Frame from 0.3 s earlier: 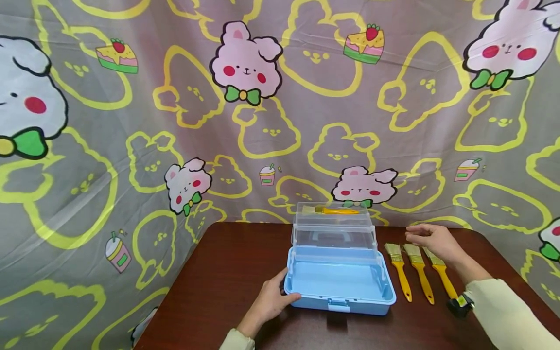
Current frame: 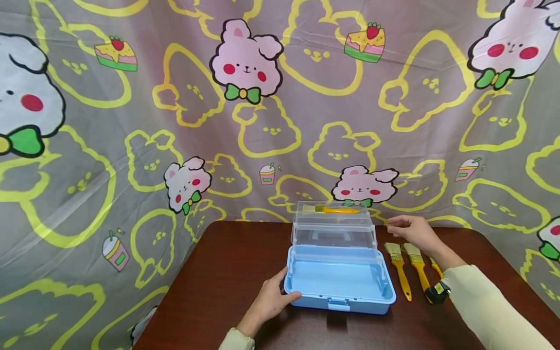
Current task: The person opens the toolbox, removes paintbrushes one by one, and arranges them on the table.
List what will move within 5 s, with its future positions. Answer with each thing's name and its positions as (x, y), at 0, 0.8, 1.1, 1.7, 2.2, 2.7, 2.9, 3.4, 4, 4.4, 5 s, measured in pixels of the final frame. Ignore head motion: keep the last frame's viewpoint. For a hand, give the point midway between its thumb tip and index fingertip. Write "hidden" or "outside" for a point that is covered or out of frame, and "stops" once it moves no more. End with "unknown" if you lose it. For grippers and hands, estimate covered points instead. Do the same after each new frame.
right hand: (387, 225) (360, 209) (357, 209) (356, 209) (354, 213) (354, 215) (354, 217) (350, 217) (353, 214) (353, 213) (346, 216)

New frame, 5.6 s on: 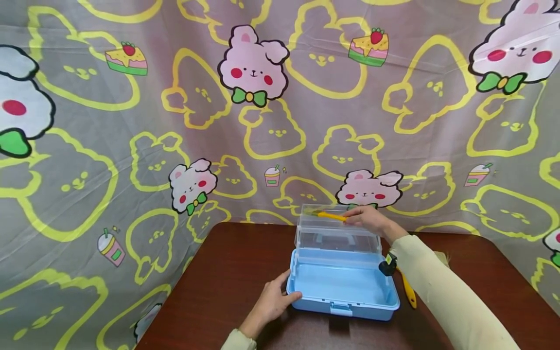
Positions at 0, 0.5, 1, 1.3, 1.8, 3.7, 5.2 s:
yellow-handled paintbrush: (331, 216) (330, 219) (337, 220) (350, 221) (378, 223) hidden (474, 279)
right hand: (344, 220) (340, 221) (352, 226) (366, 231) (399, 239) unknown

